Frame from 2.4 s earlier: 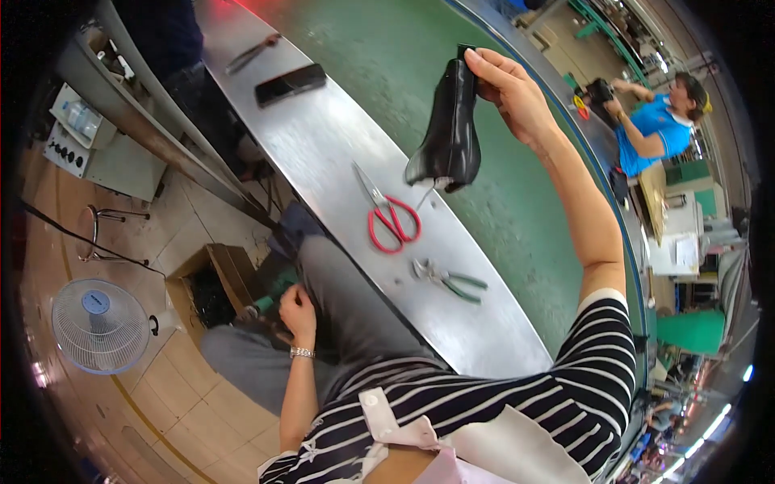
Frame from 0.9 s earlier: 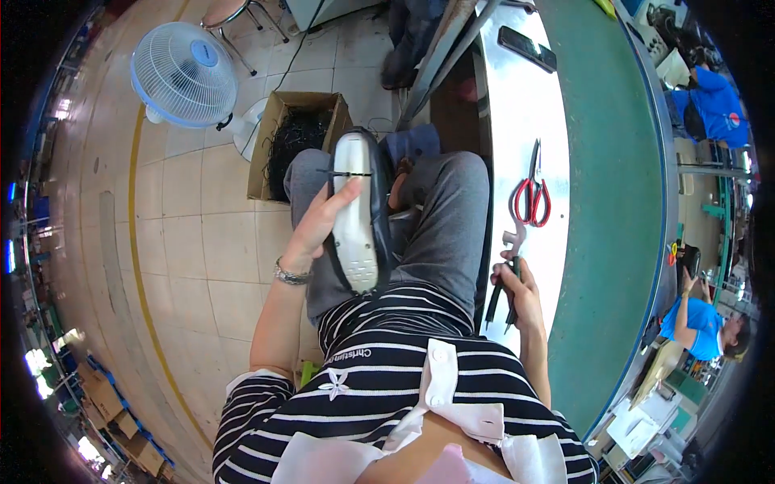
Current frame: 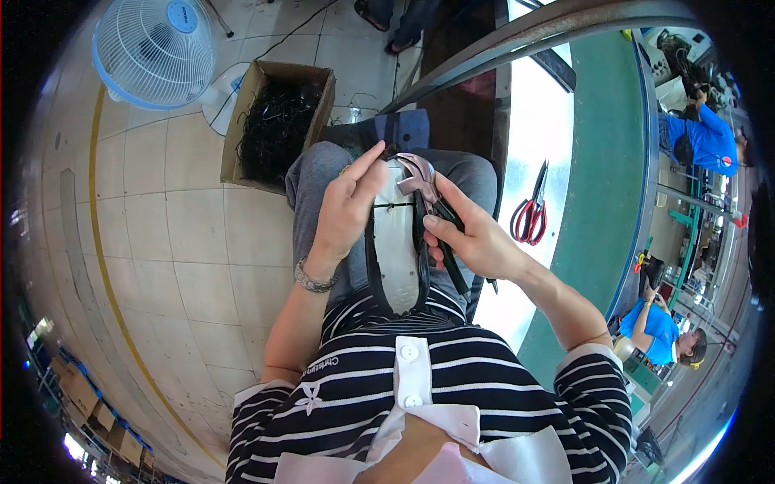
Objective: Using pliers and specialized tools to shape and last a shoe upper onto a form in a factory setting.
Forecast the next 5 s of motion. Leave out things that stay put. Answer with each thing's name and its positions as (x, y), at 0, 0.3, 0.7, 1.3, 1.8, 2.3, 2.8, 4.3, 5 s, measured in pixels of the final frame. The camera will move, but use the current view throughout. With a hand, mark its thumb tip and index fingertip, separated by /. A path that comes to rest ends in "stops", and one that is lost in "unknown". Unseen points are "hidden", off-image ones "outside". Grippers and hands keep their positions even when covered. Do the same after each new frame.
black ankle boot on a shoe last: (396, 236) (396, 238) (392, 237) (388, 224) (369, 221) (348, 227) (345, 219) (382, 225) (376, 225)
green-handled lasting pliers: (436, 212) (432, 213) (436, 202) (442, 161) (403, 175) (522, 278) (514, 288) stops
red-handled scissors: (533, 208) (533, 208) (533, 208) (533, 208) (533, 208) (533, 208) (532, 204) (488, 284) (535, 246)
thin black tie string: (394, 204) (396, 208) (392, 206) (392, 195) (372, 187) (355, 185) (349, 178) (389, 198) (256, 109)
left hand: (387, 173)/(384, 150) (383, 175)/(384, 152) (382, 166)/(379, 150) (378, 161)/(378, 139) (376, 164)/(373, 138) (375, 143)/(386, 138) (371, 139)/(379, 138) (378, 203)/(377, 197) (258, 123)/(230, 97)
right hand: (428, 221)/(426, 174) (427, 228)/(430, 177) (442, 226)/(432, 174) (427, 194)/(427, 133) (419, 192)/(410, 135) (501, 285)/(527, 273) (506, 217)/(523, 210) (465, 277)/(466, 283) (526, 251)/(539, 243)

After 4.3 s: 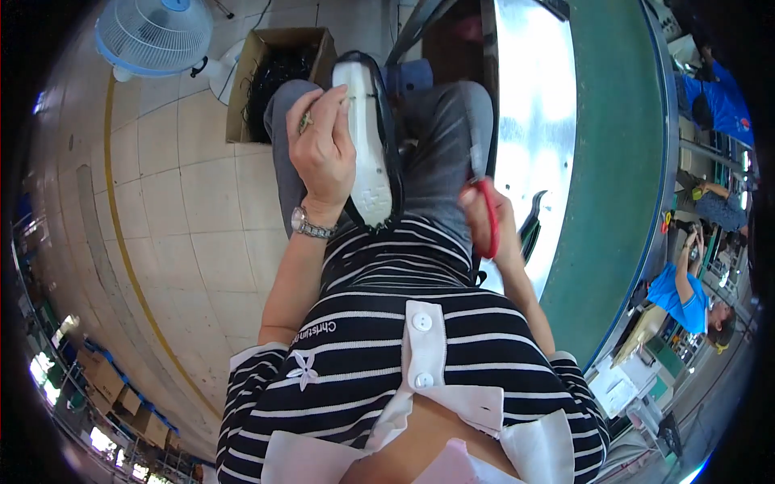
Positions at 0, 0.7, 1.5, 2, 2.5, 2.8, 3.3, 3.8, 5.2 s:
black ankle boot on a shoe last: (367, 143) (360, 144) (423, 72) (425, 75) (422, 86) (419, 83) (416, 80) (413, 81) (426, 72)
green-handled lasting pliers: (529, 227) (529, 227) (531, 221) (495, 107) (480, 110) (516, 65) (499, 75) (498, 76) (454, 50)
red-handled scissors: (482, 194) (543, 165) stops
thin black tie string: (356, 97) (233, 41) hidden hidden hidden hidden hidden hidden hidden
left hand: (344, 102)/(345, 98) (235, 53)/(209, 35) (451, 49)/(445, 40) (438, 98)/(433, 33) (438, 115)/(450, 59) (440, 113)/(445, 65) (441, 106)/(444, 61) (442, 106)/(443, 61) (412, 92)/(412, 62)
right hand: (458, 192)/(463, 203) (539, 185)/(554, 180) (532, 213)/(529, 204) (483, 113)/(473, 86) (472, 121)/(482, 91) (494, 85)/(497, 44) (486, 86)/(492, 45) (490, 81)/(498, 41) (454, 84)/(442, 18)

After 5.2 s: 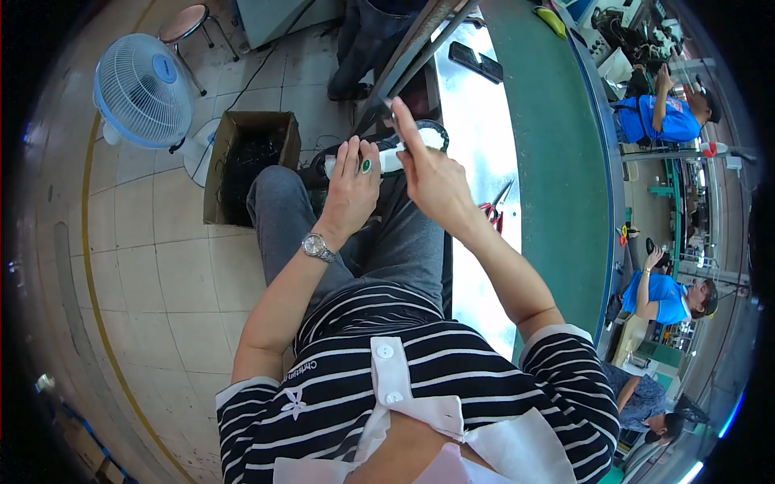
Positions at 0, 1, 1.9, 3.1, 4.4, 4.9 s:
black ankle boot on a shoe last: (381, 155) (375, 158) (332, 227) (338, 230) (342, 225) (342, 224)
green-handled lasting pliers: (403, 136) (375, 157) (367, 231) (328, 172) (358, 219) (364, 243)
left hand: (372, 174)/(370, 148) (341, 192)/(333, 135) (308, 232)/(307, 232) (329, 212)/(321, 185) (333, 242)/(321, 199) (316, 235)/(324, 208)
right hand: (406, 163)/(393, 110) (380, 171)/(364, 118) (374, 252)/(358, 215) (352, 193)/(310, 158) (378, 234)/(339, 208) (388, 237)/(334, 253)

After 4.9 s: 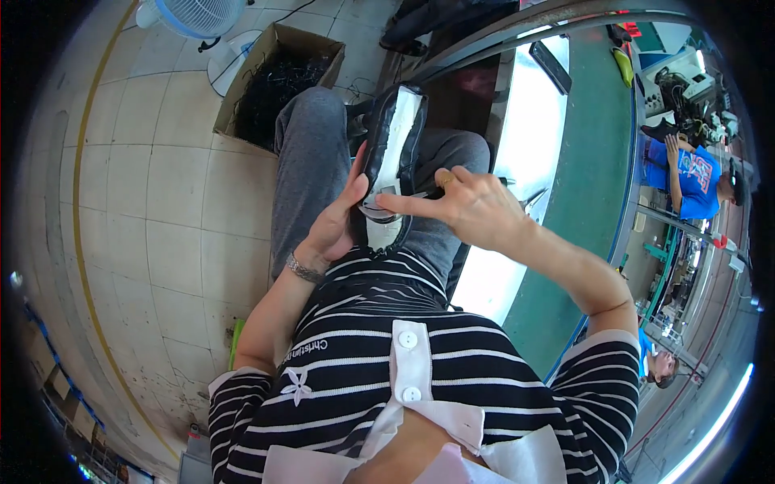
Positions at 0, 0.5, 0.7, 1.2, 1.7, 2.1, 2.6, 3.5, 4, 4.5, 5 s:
black ankle boot on a shoe last: (389, 172) (389, 171) (386, 169) (387, 170) (391, 166) (386, 167) (388, 164) (379, 173) (382, 170) (408, 187) (405, 237)
green-handled lasting pliers: (412, 200) (396, 174) (393, 186) (386, 198) (381, 223) (376, 227) (375, 214) (415, 112) (488, 168) (462, 251) (435, 274)
left hand: (360, 174)/(370, 148) (375, 184)/(367, 152) (378, 195)/(364, 150) (368, 214)/(364, 153) (376, 210)/(362, 164) (375, 241)/(381, 223) (390, 245)/(390, 223) (382, 246)/(385, 221) (397, 147)/(386, 133) (400, 251)/(389, 145) (419, 233)/(408, 191)
right hand: (436, 201)/(378, 201) (427, 186)/(367, 153) (422, 196)/(364, 161) (404, 207)/(361, 170) (407, 217)/(360, 181) (406, 234)/(355, 212) (409, 216)/(366, 179) (410, 139)/(393, 83) (478, 179)/(485, 146) (456, 250)/(451, 237) (430, 253)/(418, 282)

